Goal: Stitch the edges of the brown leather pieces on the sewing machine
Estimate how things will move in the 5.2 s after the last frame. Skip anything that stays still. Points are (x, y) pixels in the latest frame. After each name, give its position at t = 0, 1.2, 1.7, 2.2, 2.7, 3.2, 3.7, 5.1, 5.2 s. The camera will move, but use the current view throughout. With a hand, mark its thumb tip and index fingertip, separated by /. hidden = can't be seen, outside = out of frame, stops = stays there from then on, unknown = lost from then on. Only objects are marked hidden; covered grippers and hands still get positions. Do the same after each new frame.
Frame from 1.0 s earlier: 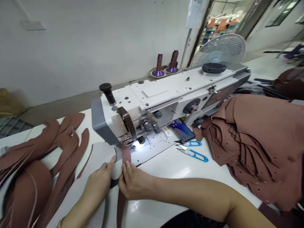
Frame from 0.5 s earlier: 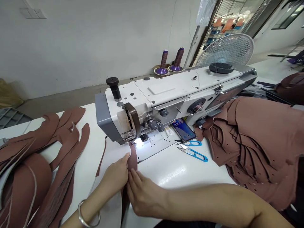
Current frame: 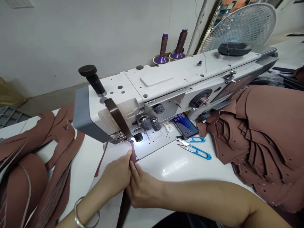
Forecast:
curved brown leather strip with grey backing: (126, 199) (128, 192) (128, 174) (130, 161) (130, 194) (128, 190) (129, 191) (133, 186) (133, 188)
large brown leather panel with grey backing: (109, 190) (113, 189) (112, 165) (114, 155) (115, 191) (114, 190) (114, 191) (116, 189) (116, 189)
left hand: (125, 166)/(130, 149) (125, 161)/(130, 143) (124, 159)/(128, 148) (125, 159)/(131, 149) (128, 160)/(134, 150) (128, 157)/(133, 147) (129, 156)/(136, 152) (126, 159)/(135, 150) (125, 161)/(134, 153)
right hand: (129, 186)/(125, 176) (130, 179)/(127, 171) (126, 181)/(127, 172) (129, 176)/(129, 169) (131, 183)/(127, 174) (130, 173)/(127, 165) (130, 172)/(127, 163) (130, 167)/(130, 162) (130, 169)/(130, 164)

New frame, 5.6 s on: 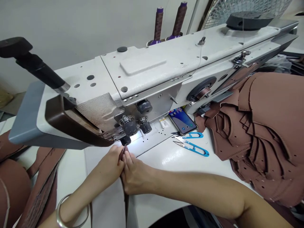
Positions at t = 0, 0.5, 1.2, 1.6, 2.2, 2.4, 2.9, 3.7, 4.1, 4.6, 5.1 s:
curved brown leather strip with grey backing: (125, 193) (117, 189) (119, 190) (117, 190) (123, 184) (125, 181) (127, 176) (128, 188) (121, 185) (119, 183) (117, 180)
large brown leather panel with grey backing: (107, 193) (105, 187) (102, 178) (99, 172) (95, 167) (95, 166) (96, 163) (95, 160) (98, 158) stops
left hand: (119, 159)/(126, 156) (119, 155)/(126, 153) (114, 164)/(127, 148) (113, 158)/(124, 143) (115, 152)/(122, 143) (115, 152)/(122, 143) (118, 152)/(124, 152) (119, 157)/(124, 157) (118, 154)/(123, 156) (118, 156)/(122, 158) (118, 152)/(124, 150)
right hand: (122, 174)/(121, 166) (123, 173)/(121, 165) (121, 176)/(119, 169) (121, 173)/(118, 166) (125, 166)/(124, 163) (126, 163)/(125, 160) (126, 158)/(128, 156) (125, 168)/(122, 159) (122, 171)/(120, 160) (122, 172)/(119, 160) (120, 178)/(118, 166)

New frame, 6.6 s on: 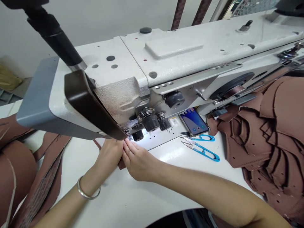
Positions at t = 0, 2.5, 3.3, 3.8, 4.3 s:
curved brown leather strip with grey backing: (122, 162) outside outside outside outside
large brown leather panel with grey backing: (101, 143) (73, 188) (94, 213) outside outside
left hand: (122, 145)/(124, 147) outside outside outside (40, 193)/(65, 162)
right hand: (126, 161)/(121, 149) (126, 168)/(122, 161) (128, 165)/(127, 160) (128, 164)/(115, 157) unknown

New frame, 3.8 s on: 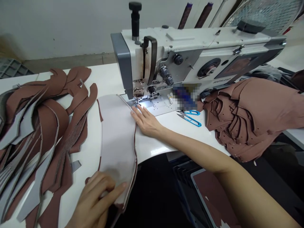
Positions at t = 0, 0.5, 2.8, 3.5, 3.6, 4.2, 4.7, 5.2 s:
curved brown leather strip with grey backing: (135, 166) (106, 162) (125, 149) (142, 152) (149, 151) (153, 145) stops
large brown leather panel with grey backing: (118, 142) (78, 183) (104, 151) (128, 150) (133, 149) (138, 142) stops
second curved leather strip with grey backing: hidden hidden (69, 130) (114, 142) (117, 141) (119, 132) (119, 131) (121, 131)
left hand: (106, 191)/(127, 185) (92, 115)/(102, 105) (92, 128)/(97, 128) (123, 120)/(127, 112) (126, 119)/(130, 112) (132, 113)/(136, 107) (134, 113)/(137, 107) (130, 118)/(134, 112)
right hand: (138, 120)/(130, 114) outside/(84, 223) (118, 132)/(113, 127) (132, 133)/(130, 128) (135, 131)/(133, 126) (141, 125)/(139, 121) (142, 124)/(140, 120) (143, 125)/(142, 124)

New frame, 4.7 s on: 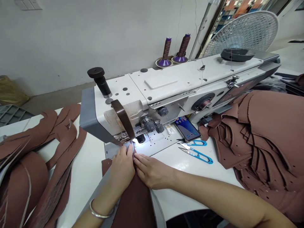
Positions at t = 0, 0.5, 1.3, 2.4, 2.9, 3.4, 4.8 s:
curved brown leather strip with grey backing: (156, 206) (157, 211) (159, 212) (152, 213) (150, 213) (147, 212) (139, 196)
large brown leather panel with grey backing: (134, 204) (133, 206) (132, 205) (128, 194) (127, 194) (125, 193) (122, 188)
second curved leather strip with grey backing: (108, 190) (112, 189) (110, 190) (121, 200) (120, 201) (118, 202) (118, 166)
left hand: (128, 155)/(131, 146) (122, 165)/(128, 152) (120, 167)/(127, 152) (129, 163)/(132, 149) (129, 164)/(133, 151) (128, 165)/(133, 151) (128, 157)/(134, 153)
right hand: (138, 173)/(135, 166) (138, 177)/(137, 172) (138, 177)/(135, 168) (138, 177)/(136, 172) (138, 178)/(136, 174) (137, 176)/(136, 171) (135, 168)/(133, 161)

